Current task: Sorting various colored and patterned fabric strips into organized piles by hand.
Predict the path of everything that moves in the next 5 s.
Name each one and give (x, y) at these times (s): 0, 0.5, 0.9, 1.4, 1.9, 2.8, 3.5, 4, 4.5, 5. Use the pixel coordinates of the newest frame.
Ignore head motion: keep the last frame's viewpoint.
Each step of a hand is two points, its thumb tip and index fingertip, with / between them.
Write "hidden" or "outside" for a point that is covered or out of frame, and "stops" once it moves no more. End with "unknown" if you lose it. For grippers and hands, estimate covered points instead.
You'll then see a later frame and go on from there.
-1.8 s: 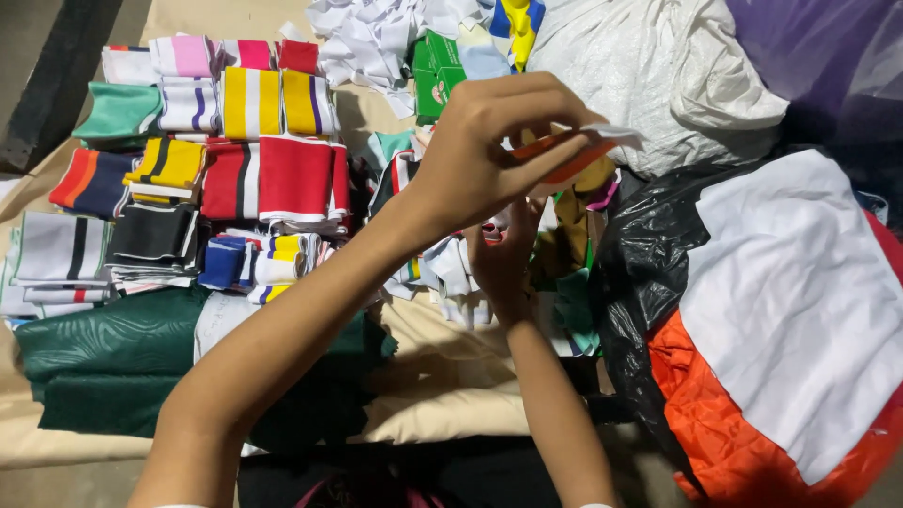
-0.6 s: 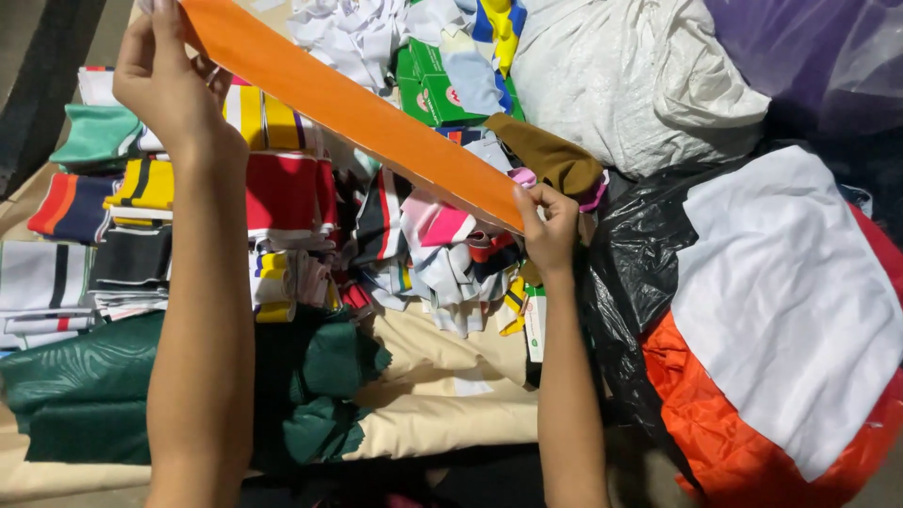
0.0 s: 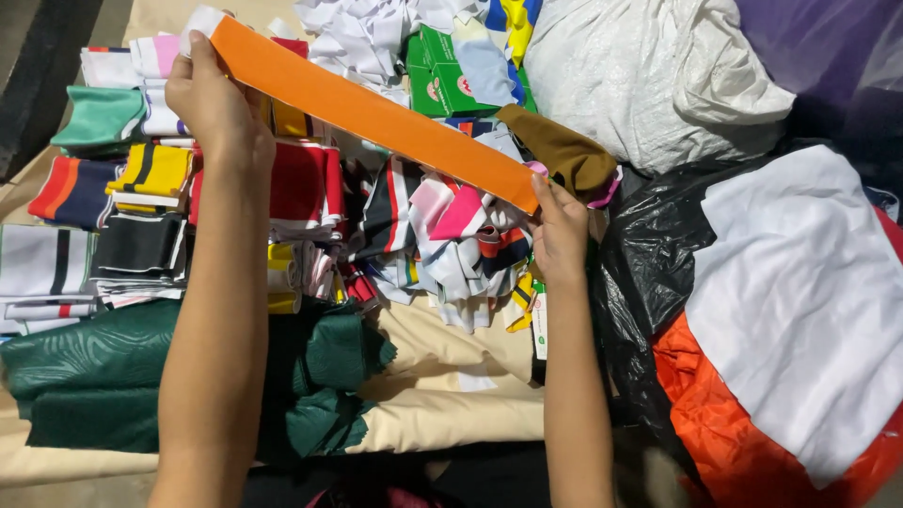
orange fabric strip with white edges: (374, 119) (379, 141) (445, 164) (426, 159) (413, 156) (484, 162) (493, 158) (513, 174) (530, 165) (515, 176)
left hand: (190, 36)/(217, 40) (247, 30)/(285, 37) (426, 112)/(432, 104) (496, 190)/(517, 170) (514, 207)/(520, 179) (424, 139)/(413, 132) (422, 128)/(426, 115) (493, 194)/(506, 146) (464, 176)/(479, 165) (461, 170)/(460, 168)
right hand: (540, 183)/(535, 173) (538, 178)/(526, 186) (518, 180)/(510, 189) (522, 185)/(513, 188) (525, 185)/(516, 186) (553, 178)/(547, 176) (565, 173)/(562, 172) (554, 175)/(552, 163) (575, 175)/(571, 168) (578, 178)/(576, 183)

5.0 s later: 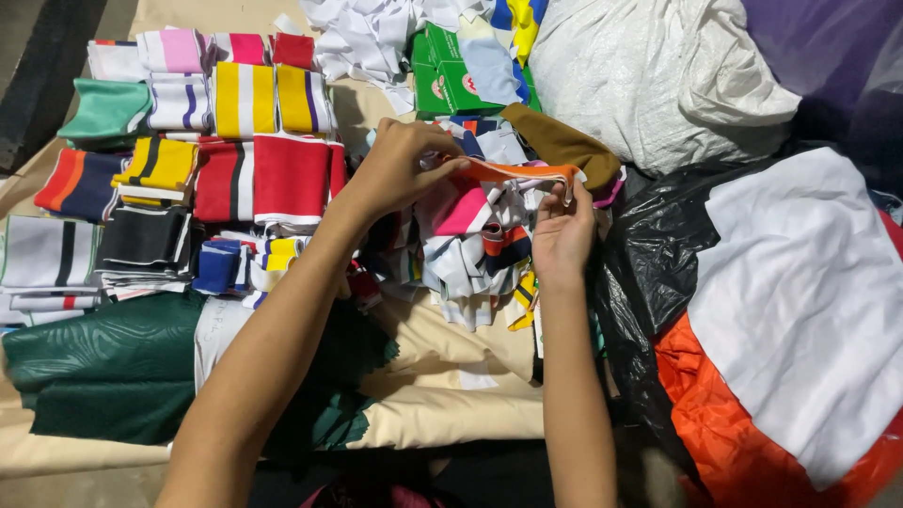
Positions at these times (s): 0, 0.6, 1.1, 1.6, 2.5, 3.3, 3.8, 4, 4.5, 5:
orange fabric strip with white edges: (515, 172) (517, 181) (517, 177) (507, 180) (455, 142) (439, 138) (440, 132) (439, 132) (436, 134) (429, 135)
left hand: (461, 166)/(460, 163) (455, 171)/(452, 174) (450, 158)/(449, 160) (441, 177)/(438, 155) (392, 119)/(417, 97) (404, 82)/(432, 124) (402, 94)/(458, 98) (398, 90)/(467, 98) (397, 88)/(470, 117) (406, 94)/(475, 115)
right hand: (578, 175)/(576, 180) (582, 175)/(581, 182) (586, 172)/(585, 175) (578, 179)/(582, 173) (530, 181)/(524, 173) (508, 191)/(512, 181) (491, 188)/(492, 189) (495, 188)/(486, 200) (496, 189)/(493, 185) (489, 202)/(490, 190)

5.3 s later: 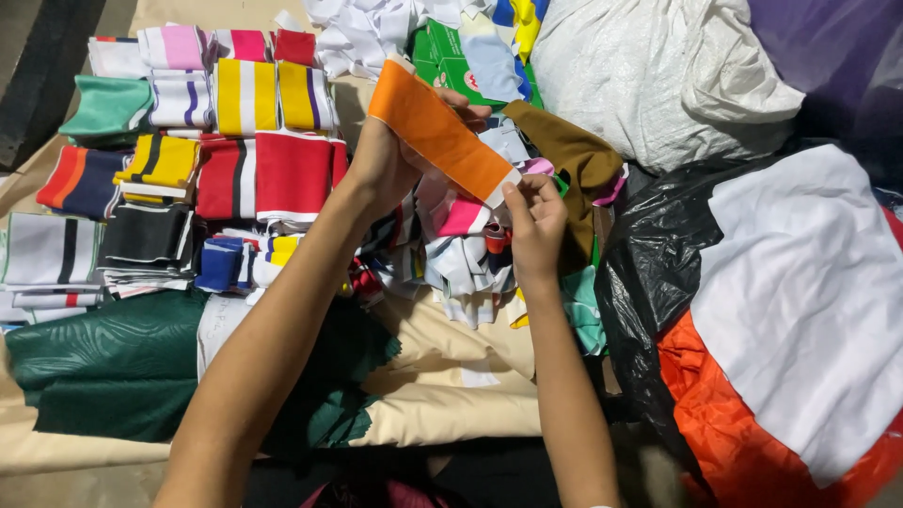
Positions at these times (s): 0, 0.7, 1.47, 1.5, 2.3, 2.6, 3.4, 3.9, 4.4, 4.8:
orange fabric strip with white edges: (440, 135) (433, 147) (449, 157) (449, 157) (443, 146) (440, 143) (418, 137) (401, 140) (408, 146) (449, 141)
left hand: (398, 77)/(467, 111) (395, 100)/(482, 109) (417, 112)/(511, 130) (416, 114)/(512, 131) (396, 105)/(493, 120) (416, 106)/(459, 99) (385, 95)/(450, 105) (399, 118)/(461, 100) (393, 109)/(450, 92) (397, 93)/(420, 93)
right hand: (508, 190)/(512, 183) (481, 197)/(490, 190) (492, 193)/(503, 187) (492, 192)/(503, 187) (504, 182)/(504, 193) (508, 186)/(517, 183) (505, 187)/(499, 199) (481, 199)/(486, 195) (491, 194)/(501, 190) (524, 182)/(526, 168)

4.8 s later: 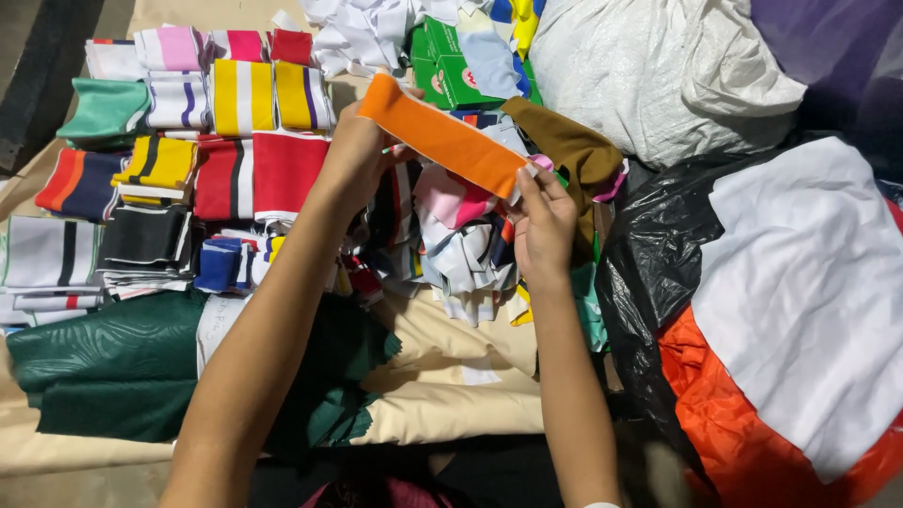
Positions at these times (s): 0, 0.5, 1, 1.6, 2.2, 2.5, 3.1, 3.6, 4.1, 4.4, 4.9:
orange fabric strip with white edges: (446, 138) (468, 164) (479, 157) (478, 159) (505, 177) (497, 190) (486, 189) (477, 178) (479, 176) (492, 168) (490, 178)
left hand: (393, 91)/(416, 90) (408, 153)/(419, 115) (428, 111)/(436, 134) (450, 134)/(441, 83) (492, 201)/(522, 137) (478, 191)/(498, 113) (476, 206)/(484, 140) (459, 184)/(460, 161) (462, 185)/(464, 156) (473, 174)/(473, 151) (469, 175)/(464, 159)
right hand: (522, 180)/(525, 165) (549, 173)/(550, 165) (549, 164)/(551, 160) (533, 172)/(541, 166) (534, 171)/(536, 172) (511, 182)/(534, 172) (505, 195)/(508, 195) (508, 182)/(499, 158) (494, 183)/(498, 161) (511, 175)/(532, 150) (506, 176)/(514, 173)

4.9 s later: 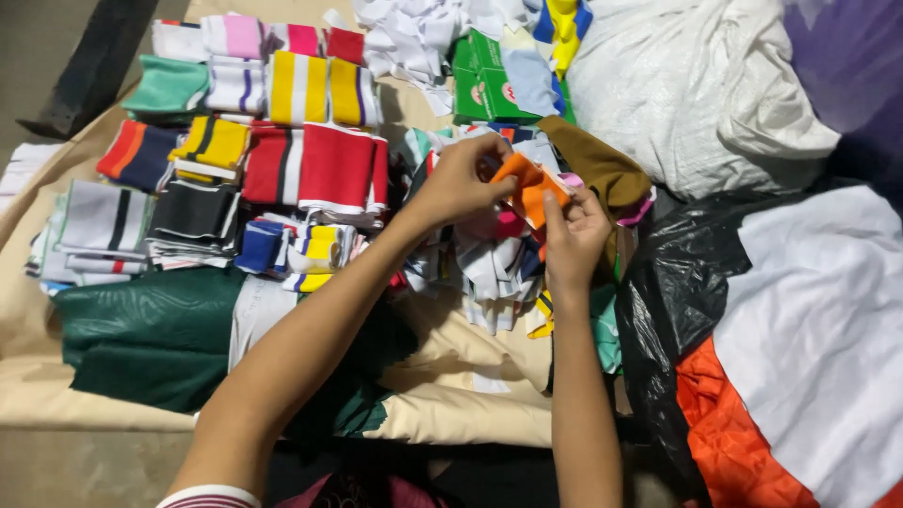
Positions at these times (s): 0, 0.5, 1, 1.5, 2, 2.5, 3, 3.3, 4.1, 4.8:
orange fabric strip with white edges: (531, 189) (532, 192) (541, 184) (532, 180) (538, 177) (534, 175) (533, 187) (539, 182) (222, 145) (212, 135)
left hand: (510, 183)/(507, 167) (530, 198)/(530, 182) (527, 188)/(529, 166) (522, 182)/(519, 153) (526, 191)/(517, 186) (535, 194)/(527, 192) (525, 193)/(522, 176) (529, 189)/(521, 173) (496, 158)/(495, 162) (516, 188)/(510, 190)
right hand: (547, 189)/(555, 186) (549, 187)/(547, 189) (554, 186)/(557, 177) (537, 197)/(555, 168) (539, 192)/(547, 179) (547, 190)/(542, 184) (540, 188)/(548, 175) (542, 180)/(553, 174) (220, 130)/(214, 108) (221, 135)/(210, 103)

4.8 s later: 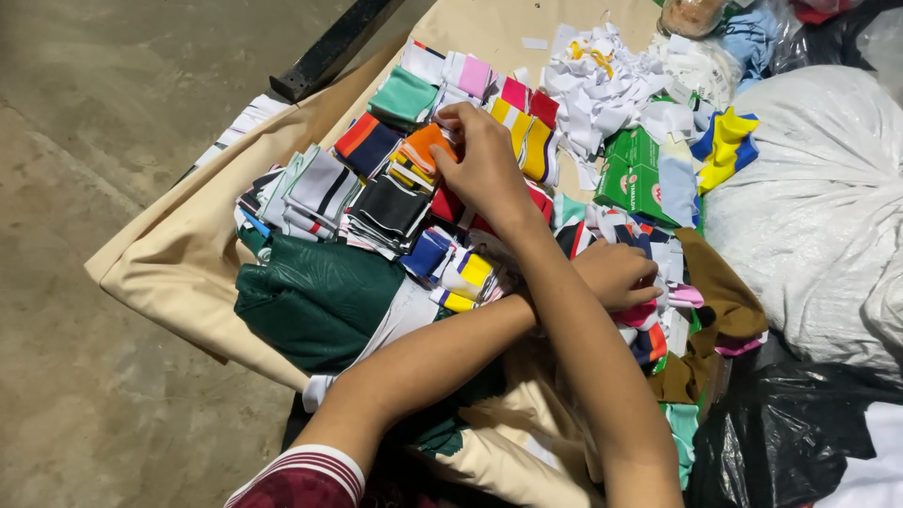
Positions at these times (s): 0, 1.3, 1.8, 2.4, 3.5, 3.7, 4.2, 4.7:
yellow strip with white and teal stripes: hidden hidden hidden hidden (695, 335) (696, 338) (721, 332) (712, 310)
bunch of mixed white and pink fabric strips: (635, 316) (618, 316) (664, 297) (711, 298) (815, 337) stops
left hand: (654, 290)/(641, 286) (606, 300)/(629, 269) (618, 276)/(644, 259) (634, 260)/(675, 235) (666, 324)/(650, 322) (657, 330)/(647, 318) (706, 278)/(719, 267) (699, 262)/(718, 248)
right hand: (436, 150)/(439, 120) (603, 341)/(640, 284) (627, 309)/(668, 289) (567, 330)/(594, 322) (749, 343)/(728, 334) (759, 345)/(746, 347) (753, 349)/(727, 325) (725, 342)/(718, 325)

